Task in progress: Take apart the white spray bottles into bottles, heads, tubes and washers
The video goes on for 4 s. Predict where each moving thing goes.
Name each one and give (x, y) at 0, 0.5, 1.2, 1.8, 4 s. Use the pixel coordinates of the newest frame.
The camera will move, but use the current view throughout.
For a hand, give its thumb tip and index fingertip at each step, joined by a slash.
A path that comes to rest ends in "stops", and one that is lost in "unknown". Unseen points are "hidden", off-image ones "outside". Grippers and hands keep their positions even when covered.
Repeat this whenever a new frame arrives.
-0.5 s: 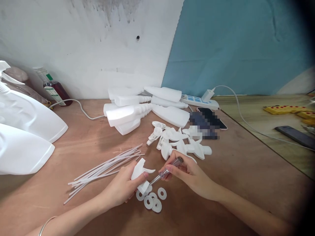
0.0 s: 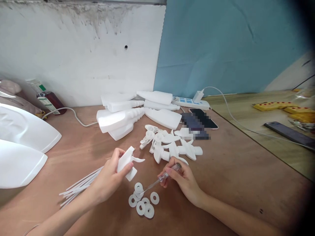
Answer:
white trigger spray head: (128, 163) (148, 177) (151, 176) (156, 153) (146, 155)
white plastic bottle: (20, 165) (20, 165) (20, 165) (20, 165) (96, 174)
left hand: (133, 162)/(127, 159) (142, 160)/(137, 153) (140, 174)/(140, 178) (149, 146)/(148, 151) unknown
right hand: (167, 167)/(170, 172) (168, 167)/(171, 173) (168, 167)/(171, 172) (168, 168)/(171, 173) (158, 203)/(149, 176)

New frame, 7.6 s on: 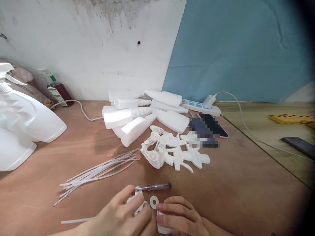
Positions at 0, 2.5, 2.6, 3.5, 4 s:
clear-handled screwdriver: (152, 188) (152, 188) (152, 188) (155, 200) (169, 192)
white trigger spray head: (164, 223) (153, 224) (155, 220) (136, 177) (136, 177)
white ring washer: hidden (146, 227) (151, 223) (134, 178) (133, 179)
right hand: outside outside/(160, 223) (163, 232)/(161, 217) (162, 201)/(157, 198) (187, 218)/(183, 206)

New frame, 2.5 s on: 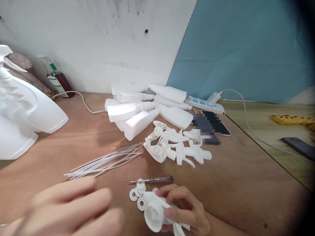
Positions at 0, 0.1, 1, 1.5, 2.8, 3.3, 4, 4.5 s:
clear-handled screwdriver: (153, 180) (153, 180) (160, 192) (178, 185) (159, 162) (160, 166) (156, 170) (166, 198)
white trigger spray head: (160, 214) (163, 211) (141, 170) (141, 171) (142, 172) (144, 174) (140, 167) (139, 166)
white ring washer: (153, 217) (159, 214) (139, 171) (138, 172) (139, 173) (141, 180) (140, 181) (154, 190)
right hand: (169, 227)/(168, 214) (170, 222)/(170, 208) (166, 193)/(162, 190) (195, 210)/(194, 199) (162, 165)/(160, 157) (164, 172)/(158, 165) (159, 168)/(155, 167) (171, 206)/(162, 213)

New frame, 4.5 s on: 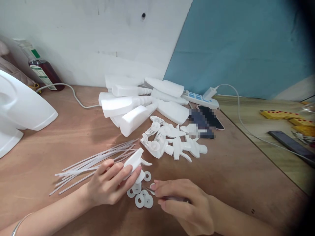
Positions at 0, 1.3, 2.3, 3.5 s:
clear-handled screwdriver: (165, 196) (181, 202) (147, 196) (147, 198)
white trigger spray head: (136, 163) (169, 163) stops
white trigger spray head: hidden hidden outside (105, 35)
white plastic bottle: (29, 106) (29, 106) (15, 96) (56, 83)
left hand: (128, 174)/(139, 169) (158, 164)/(149, 168) (44, 108)/(1, 90) (63, 107)/(35, 82)
right hand: (171, 204)/(162, 211) (170, 210)/(175, 216) (160, 189)/(153, 194) (163, 200)/(163, 187)

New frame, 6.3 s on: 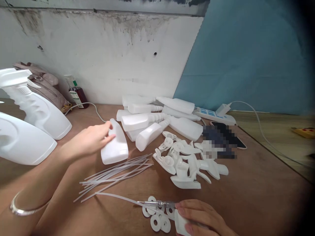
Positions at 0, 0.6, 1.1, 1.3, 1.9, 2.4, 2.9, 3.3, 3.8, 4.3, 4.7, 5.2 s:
clear-handled screwdriver: (161, 205) (161, 205) (161, 205) (161, 205) (161, 205) (162, 203) (163, 201) (206, 213) (165, 199) (170, 197) (171, 199) (171, 188)
white trigger spray head: (183, 224) (181, 229) (180, 231) (179, 230) (186, 227) (173, 218) (150, 180) (150, 185) (151, 183) (153, 190) (154, 190) (153, 186)
thin white dip tube: (118, 197) (108, 209) (119, 190) (118, 189) (117, 170) hidden hidden hidden hidden hidden hidden hidden
white ring washer: hidden hidden hidden hidden hidden (163, 213) (147, 180) (149, 184) (149, 183) (152, 192) (152, 193) (152, 187)
left hand: (118, 137)/(114, 136) (172, 214)/(167, 219) (172, 226)/(162, 231) (172, 225)/(163, 234) (139, 168)/(148, 166) outside/(166, 212) (151, 186)/(151, 176) (151, 195)/(149, 184) (152, 192)/(148, 185) (154, 199)/(151, 184) (154, 199)/(151, 185) (153, 196)/(148, 186)
right hand: (185, 232)/(187, 225) outside/(187, 226) outside/(182, 233) outside/(185, 235) outside/(187, 232) (180, 225)/(174, 207) (178, 206)/(172, 200) (211, 221)/(214, 213) (172, 207)/(164, 205) (172, 199)/(174, 209) (172, 203)/(173, 213) (169, 190)/(175, 192)

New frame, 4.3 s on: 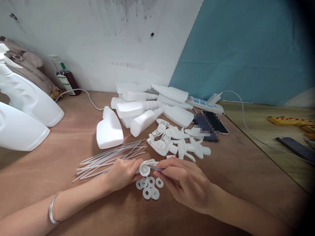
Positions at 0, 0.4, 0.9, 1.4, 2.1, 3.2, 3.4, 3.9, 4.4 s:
clear-handled screwdriver: (160, 170) (161, 172) (163, 166) (172, 176) (176, 172) (191, 173) hidden hidden hidden
white trigger spray head: (173, 163) (173, 163) (173, 163) (173, 163) (173, 163) (173, 163) (176, 163) (183, 168) (188, 180)
white trigger spray head: (146, 168) (147, 168) (146, 165) (148, 170) (145, 167) (161, 163) (163, 164) (161, 162) (160, 170)
left hand: (147, 175)/(145, 164) (147, 175)/(144, 165) (146, 173)/(142, 166) (147, 177)/(146, 163) (143, 172)/(141, 158) (157, 164)/(156, 155) (159, 161)/(156, 154) (151, 164)/(155, 151) (154, 177)/(159, 168)
right hand: (162, 172)/(163, 178) (162, 174)/(162, 180) (159, 164)/(164, 165) (164, 170)/(177, 166) (168, 172)/(178, 163) (182, 176)/(180, 163) (182, 176)/(179, 165) (193, 177)/(190, 168) (174, 197)/(165, 184)

